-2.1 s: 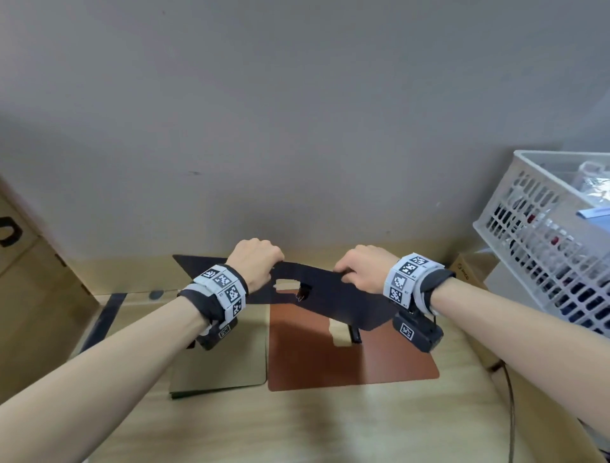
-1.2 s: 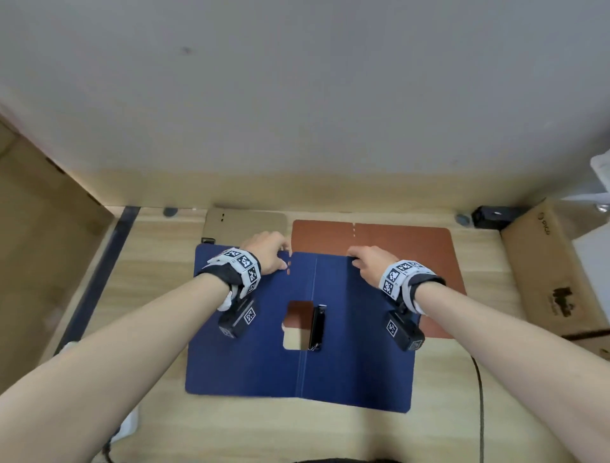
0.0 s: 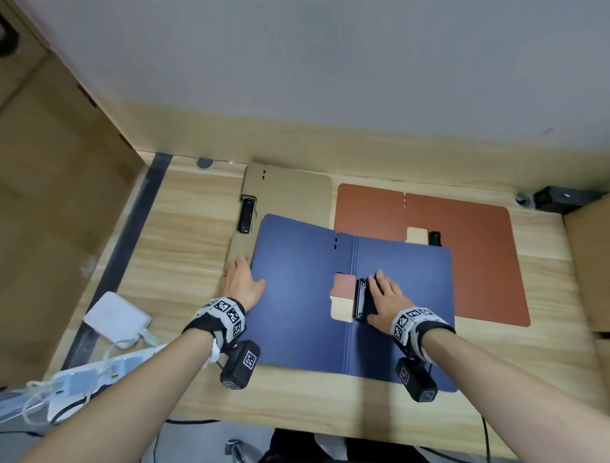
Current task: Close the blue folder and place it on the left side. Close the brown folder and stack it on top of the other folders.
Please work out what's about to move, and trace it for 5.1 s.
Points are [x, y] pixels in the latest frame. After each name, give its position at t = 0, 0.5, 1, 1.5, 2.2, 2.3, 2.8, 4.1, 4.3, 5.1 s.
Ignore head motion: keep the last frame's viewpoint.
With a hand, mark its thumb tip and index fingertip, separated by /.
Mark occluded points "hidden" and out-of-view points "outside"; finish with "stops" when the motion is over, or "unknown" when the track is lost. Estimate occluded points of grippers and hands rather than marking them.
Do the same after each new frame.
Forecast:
blue folder: [349, 304] [404, 322] [431, 322] [407, 315] [369, 279] [356, 267] [291, 228] [279, 221] stops
brown folder: [448, 239] [448, 239] [448, 239] [448, 239] [448, 239] [448, 239] [448, 239] [431, 267] [439, 280] [424, 287]
left hand: [263, 280]/[246, 261] [359, 244]/[351, 267] [405, 287]/[402, 283] [360, 323]/[352, 314] [325, 279]/[318, 277] [311, 268]/[306, 265] [248, 224]/[245, 218] [338, 273]/[337, 263] [357, 291]/[346, 274] [350, 293]/[352, 288]
right hand: [370, 317]/[371, 275] [410, 298]/[408, 291] [481, 297]/[466, 315] [449, 322]/[449, 315] [411, 281]/[414, 277] [394, 269]/[401, 265] [328, 234]/[336, 229] [410, 294]/[424, 281] [418, 310]/[432, 297] [406, 325]/[418, 306]

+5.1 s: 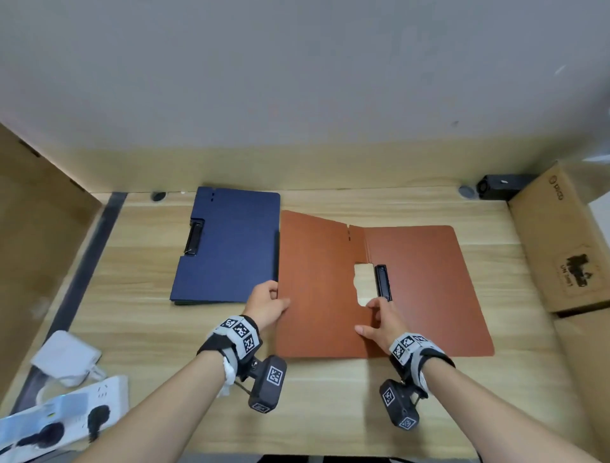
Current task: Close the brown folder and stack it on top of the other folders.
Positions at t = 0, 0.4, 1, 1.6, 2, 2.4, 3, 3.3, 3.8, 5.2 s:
blue folder: [231, 244] [231, 244] [231, 244] [231, 244] [231, 244] [231, 244] [231, 244] [231, 244] [205, 205] [330, 221]
brown folder: [374, 288] [328, 269] [356, 266] [352, 274] [344, 273] [283, 247] [247, 251] [250, 254] [264, 264] [336, 262]
khaki and green folder stack: hidden hidden hidden hidden hidden hidden hidden hidden [204, 213] [331, 208]
left hand: [288, 302]/[288, 297] [248, 268]/[246, 264] [360, 259]/[361, 264] [320, 307]/[310, 294] [302, 282]/[300, 276] [228, 264]/[229, 256] [184, 260]/[176, 250] [203, 233]/[184, 235] [217, 231]/[216, 242] [300, 259]/[275, 217]
right hand: [354, 328]/[367, 308] [322, 297]/[326, 289] [417, 261]/[401, 276] [402, 299]/[402, 292] [373, 292]/[385, 295] [305, 260]/[319, 262] [263, 256]/[282, 249] [261, 243]/[280, 234] [273, 249]/[288, 250] [369, 241]/[391, 214]

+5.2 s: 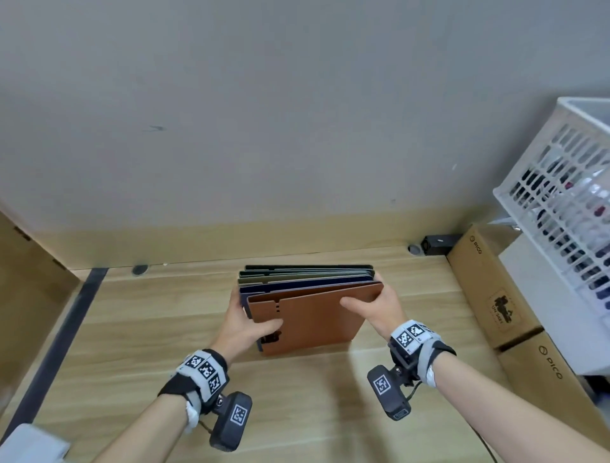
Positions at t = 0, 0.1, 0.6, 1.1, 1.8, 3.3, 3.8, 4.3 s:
brown folder: [313, 320] [314, 320] [314, 317] [312, 311] [313, 309] [264, 300] [188, 321] [126, 311]
khaki and green folder stack: [305, 273] [308, 272] [309, 268] [309, 265] [308, 265] [247, 236] hidden hidden
left hand: [283, 319]/[260, 284] [287, 311]/[251, 267] [262, 255]/[269, 258] [256, 254]/[271, 247] [293, 281]/[283, 262] [224, 297]/[225, 290] [145, 315]/[144, 307] [82, 307]/[85, 300]
right hand: [338, 299]/[353, 275] [342, 285]/[359, 267] [361, 260]/[356, 260] [365, 250]/[351, 250] [364, 252]/[351, 253] [296, 313]/[303, 301] [216, 318]/[230, 317] [155, 310]/[170, 311]

